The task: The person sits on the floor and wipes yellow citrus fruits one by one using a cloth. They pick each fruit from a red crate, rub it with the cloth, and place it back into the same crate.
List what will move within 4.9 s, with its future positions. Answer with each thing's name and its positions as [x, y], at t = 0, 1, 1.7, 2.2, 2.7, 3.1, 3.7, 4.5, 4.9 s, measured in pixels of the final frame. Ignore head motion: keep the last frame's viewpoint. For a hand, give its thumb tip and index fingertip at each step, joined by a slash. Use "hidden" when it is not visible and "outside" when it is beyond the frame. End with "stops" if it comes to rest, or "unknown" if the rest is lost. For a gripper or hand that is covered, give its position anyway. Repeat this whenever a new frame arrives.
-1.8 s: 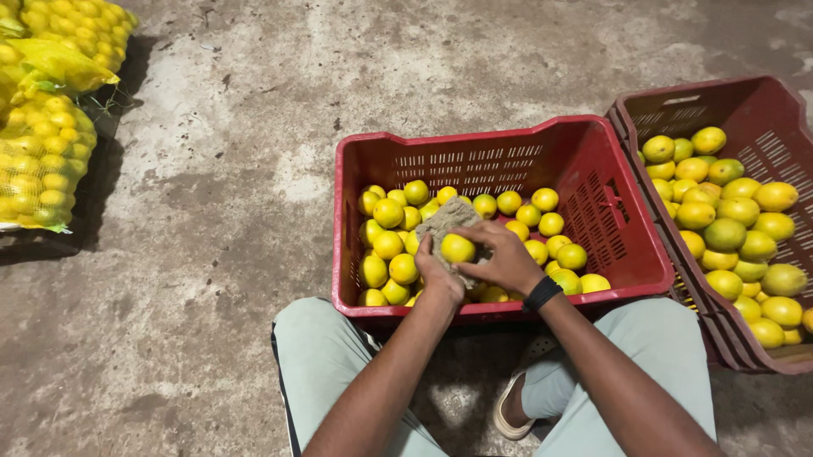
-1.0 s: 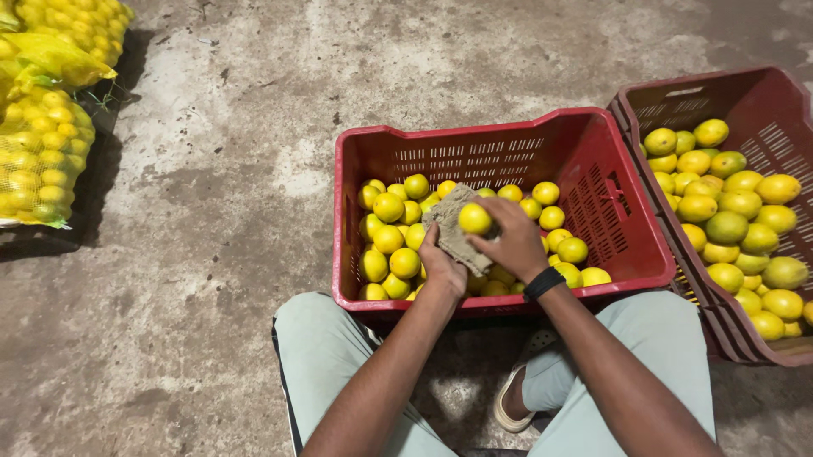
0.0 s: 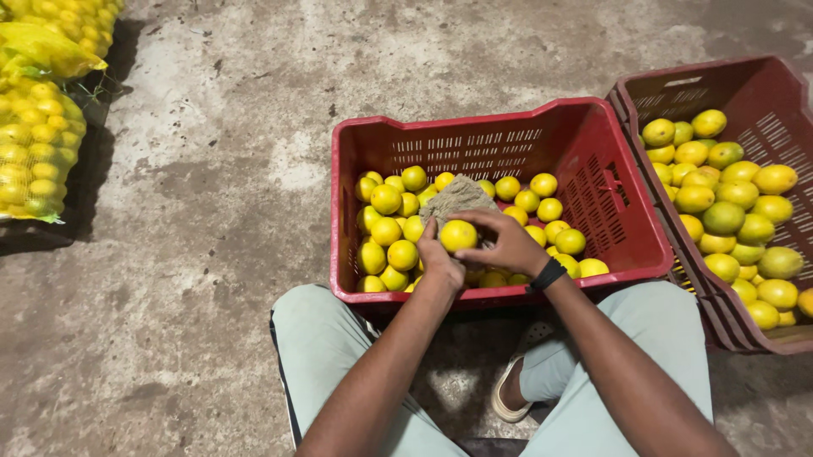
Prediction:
yellow citrus fruit: [459, 236] [479, 204] [461, 230] [468, 219] [481, 203] [480, 208] [462, 227] [469, 214] [482, 206]
left hand: [434, 220]/[461, 214] [435, 212]/[452, 199] [436, 215]/[463, 210] [436, 214]/[456, 204] [436, 212]/[458, 200] [437, 213]/[459, 202] [437, 217]/[462, 209] [437, 215]/[461, 204] [444, 210]/[461, 201]
right hand: [462, 258]/[453, 217] [470, 225]/[482, 185] [456, 252]/[452, 212] [460, 236]/[466, 199] [469, 224]/[478, 183] [469, 225]/[476, 187] [466, 245]/[466, 201] [466, 234]/[471, 196] [474, 221]/[484, 188]

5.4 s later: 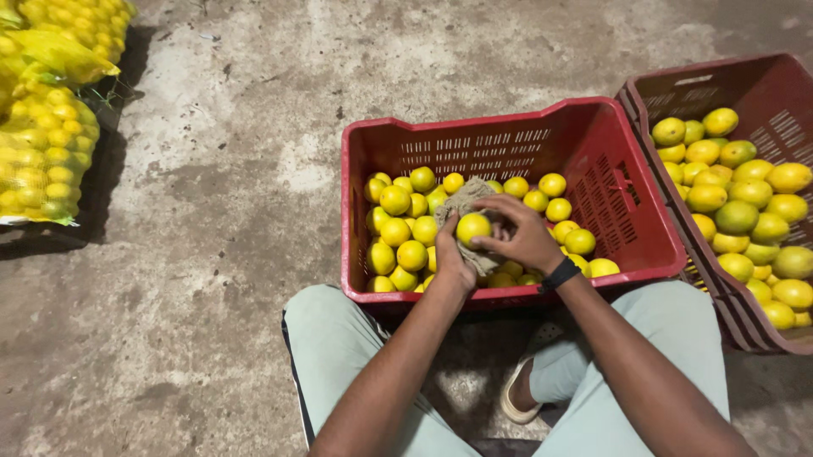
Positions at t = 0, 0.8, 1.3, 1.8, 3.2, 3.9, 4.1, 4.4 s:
grey-beige wiping cloth: [469, 216] [468, 216] [467, 218] [466, 220] [468, 214] [455, 196] [456, 198] [463, 204]
left hand: [455, 213]/[477, 208] [451, 217]/[473, 213] [452, 217]/[472, 209] [450, 218]/[472, 214] [444, 204]/[451, 198] [423, 185]/[439, 185] [423, 190]/[441, 186] [431, 197]/[448, 189]
right hand: [476, 243]/[475, 206] [474, 242]/[471, 214] [477, 240]/[474, 213] [473, 249]/[468, 216] [547, 171]/[556, 150] [513, 236]/[506, 209] [507, 225]/[500, 204] [499, 225]/[494, 210]

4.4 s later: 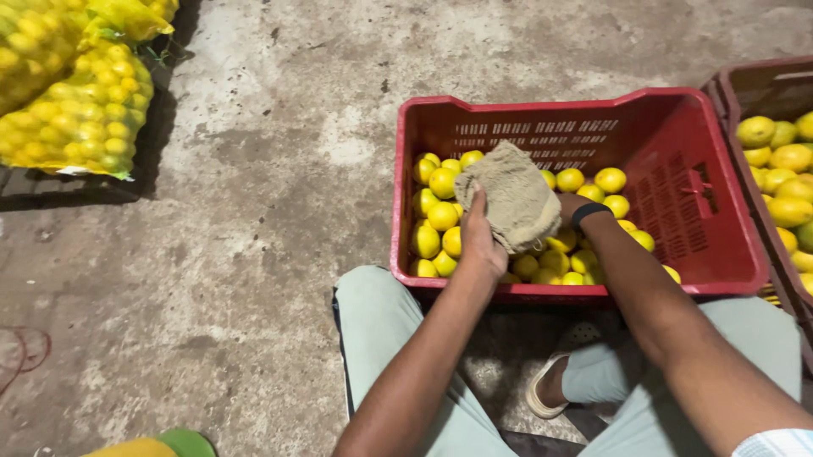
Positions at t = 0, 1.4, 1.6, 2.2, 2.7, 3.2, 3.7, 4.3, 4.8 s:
grey-beige wiping cloth: [511, 196] [513, 206] [512, 210] [508, 215] [511, 217] [504, 216] [491, 216] stops
yellow citrus fruit: hidden [532, 209] [521, 219] [528, 205] [524, 209] [516, 219] [502, 236] [516, 230] [519, 222]
left hand: [478, 185]/[495, 178] [480, 192]/[523, 187] [481, 194]/[523, 189] [477, 194]/[511, 189] [476, 196]/[509, 190] [470, 201]/[504, 194] [462, 212]/[497, 209] [468, 207]/[496, 203] [468, 204]/[498, 192]
right hand: [539, 218]/[534, 202] [534, 231]/[539, 189] [528, 234]/[530, 192] [524, 231]/[537, 188] [523, 232]/[536, 190] [513, 244]/[521, 200] [517, 255]/[506, 219] [512, 252]/[516, 212] [518, 240]/[515, 207]

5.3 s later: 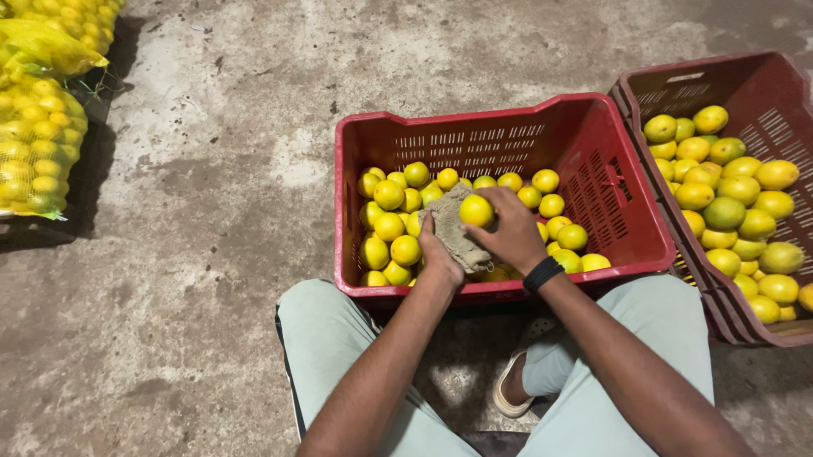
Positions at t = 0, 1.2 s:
yellow citrus fruit: [476, 211] [463, 225]
right hand: [466, 228]/[480, 193] [460, 241]/[469, 205]

